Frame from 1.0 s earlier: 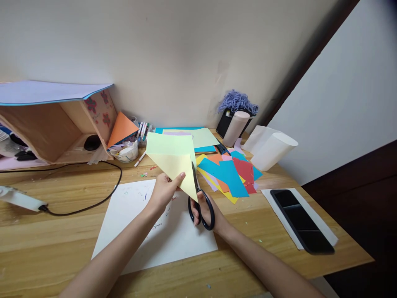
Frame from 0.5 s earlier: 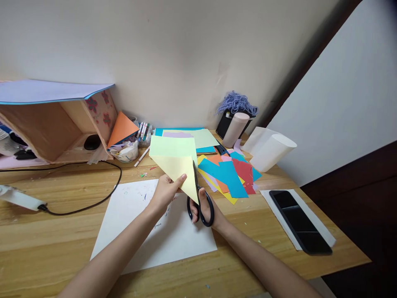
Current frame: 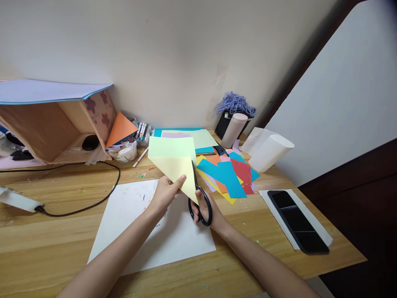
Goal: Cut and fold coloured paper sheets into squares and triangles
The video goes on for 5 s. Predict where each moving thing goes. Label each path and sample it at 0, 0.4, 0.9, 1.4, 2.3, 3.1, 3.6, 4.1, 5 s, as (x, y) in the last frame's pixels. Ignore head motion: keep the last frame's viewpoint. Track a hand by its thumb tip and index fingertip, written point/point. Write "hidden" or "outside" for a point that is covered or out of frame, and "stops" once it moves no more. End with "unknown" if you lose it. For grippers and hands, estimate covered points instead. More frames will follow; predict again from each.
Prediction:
black scissors: (198, 193) (200, 191) (202, 190) (201, 189) (204, 187) (207, 184) (208, 184) (210, 182) (214, 180)
pale yellow folded paper: (178, 166) (180, 168) (183, 168) (183, 168) (186, 172) (189, 175) (190, 176) (192, 177) (194, 179)
left hand: (188, 175)/(189, 179) (190, 178)/(192, 176) (191, 179)/(194, 176) (192, 180)/(194, 179) (194, 183)/(197, 180) (198, 187)/(198, 187) (199, 188)/(199, 187) (200, 190)/(200, 188) (203, 193)/(203, 196)
right hand: (196, 190)/(194, 209) (202, 188)/(196, 210) (203, 186)/(197, 209) (200, 185)/(195, 208) (200, 184)/(187, 191) (205, 179)/(190, 180) (205, 178)/(191, 178) (207, 177)/(192, 178) (212, 176)/(193, 176)

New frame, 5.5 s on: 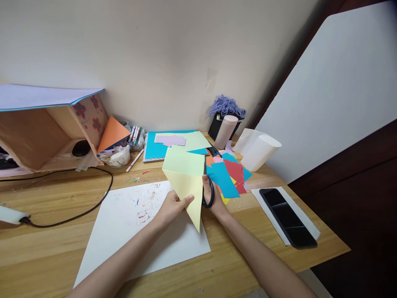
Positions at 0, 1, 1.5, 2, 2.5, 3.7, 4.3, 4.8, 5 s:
black scissors: (207, 180) (216, 174) (210, 175) (184, 200) (185, 200) (185, 200) (184, 200) (182, 196) (182, 196)
pale yellow folded paper: (187, 181) (171, 179) (167, 172) (156, 161) (163, 165) (164, 168) (163, 168) (165, 169) (166, 169)
left hand: (196, 195)/(197, 197) (167, 195)/(172, 190) (159, 169)/(159, 177) (143, 159)/(146, 168) (151, 163)/(153, 171) (154, 164)/(156, 172) (153, 163)/(155, 172) (156, 165)/(159, 171) (156, 165)/(159, 172)
right hand: (204, 176)/(194, 184) (201, 175)/(205, 178) (200, 174)/(200, 179) (188, 196)/(180, 213) (190, 197)/(181, 214) (190, 198)/(181, 213) (183, 203)/(184, 212) (184, 196)/(180, 209) (181, 197)/(181, 208)

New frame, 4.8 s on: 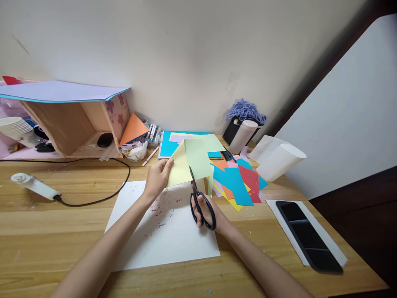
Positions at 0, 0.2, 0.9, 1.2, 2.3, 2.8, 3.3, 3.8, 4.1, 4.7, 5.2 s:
pale yellow folded paper: (182, 167) (182, 167) (185, 170) (184, 171) (188, 177) (188, 177) (181, 189) (182, 191) (183, 192) (185, 194) (185, 195)
left hand: (173, 161)/(175, 168) (173, 162)/(174, 169) (177, 164)/(177, 173) (176, 164)/(176, 173) (183, 169)/(180, 180) (182, 168)/(181, 179) (180, 168)/(179, 179) (181, 168)/(180, 179) (183, 170)/(181, 182) (186, 171)/(182, 183) (187, 171)/(182, 183)

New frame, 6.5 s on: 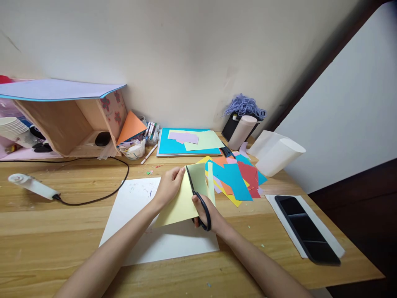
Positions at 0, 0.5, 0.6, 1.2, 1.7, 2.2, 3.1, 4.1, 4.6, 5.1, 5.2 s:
black scissors: (195, 196) (196, 195) (196, 195) (225, 172) (246, 164) (260, 161) (231, 170) (233, 177) stops
pale yellow folded paper: (181, 204) (183, 207) (182, 207) (162, 197) (156, 199) stops
pale green paper rectangle: hidden hidden hidden (196, 189) (199, 189) (210, 169) stops
narrow pale green paper strip: (211, 183) (211, 183) (211, 183) (211, 183) (211, 183) (211, 183) hidden (193, 177) (151, 160) (114, 172) (118, 173)
left hand: (185, 170)/(182, 181) (187, 170)/(183, 182) (188, 171)/(184, 183) (170, 169)/(166, 171) (192, 180)/(188, 176) (205, 162)/(198, 160) unknown
right hand: (191, 196)/(186, 207) (193, 195)/(186, 207) (192, 195)/(187, 207) (219, 169)/(218, 180) (239, 160)/(235, 171) (256, 158)/(247, 168) (229, 172)/(232, 176) (198, 175)/(193, 186) (146, 156)/(144, 163) (115, 181)/(106, 169) (112, 186)/(106, 168)

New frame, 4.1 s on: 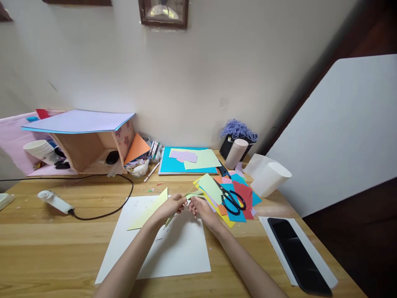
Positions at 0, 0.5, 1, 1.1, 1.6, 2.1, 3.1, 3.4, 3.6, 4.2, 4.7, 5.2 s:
pale yellow folded paper: (151, 213) (151, 213) (151, 213) (151, 213) (151, 213) (151, 213) (151, 213) (151, 213) (158, 214) (146, 203) (131, 169) (164, 176)
narrow pale green paper strip: (188, 199) (153, 183) (125, 193) (128, 193) (141, 190) (143, 182) (142, 167) (142, 164) stops
orange paper triangle: (137, 147) (137, 147) (137, 147) (137, 147) (137, 147) (137, 147) (137, 147) (137, 147) (137, 147) (137, 150) (150, 155) (161, 166)
left hand: (189, 197)/(186, 203) (144, 193)/(141, 199) unknown
right hand: (193, 196)/(189, 206) (149, 179)/(147, 184) (123, 200)/(116, 190) (120, 205)/(117, 189) (135, 189)/(139, 193) (138, 177)/(138, 176) (134, 169)/(134, 166) (144, 164)/(137, 165) (158, 162)/(148, 161) (141, 146)/(142, 147) (158, 152)/(160, 152) (173, 175)/(173, 168)

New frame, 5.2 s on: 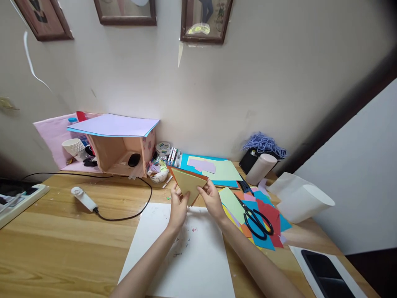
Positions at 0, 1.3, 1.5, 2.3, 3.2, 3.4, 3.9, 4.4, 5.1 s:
pale yellow folded paper: (188, 185) (218, 164) (210, 157) (201, 161) stops
orange paper triangle: (187, 175) (213, 159) (207, 153) (199, 159) stops
left hand: (187, 190)/(179, 182) (176, 199)/(177, 197) (180, 203)/(181, 202) (193, 181)/(192, 175) (186, 175)/(185, 174) (183, 176)/(179, 171) (188, 176)/(187, 178) (181, 175)/(178, 173) (188, 178)/(181, 172)
right hand: (199, 186)/(198, 179) (228, 170)/(228, 173) (219, 162)/(221, 167) (209, 184)/(207, 179) (211, 177)/(209, 178) (211, 177)/(209, 178) (211, 176)/(210, 178) (212, 177)/(206, 176) (208, 180)/(205, 177)

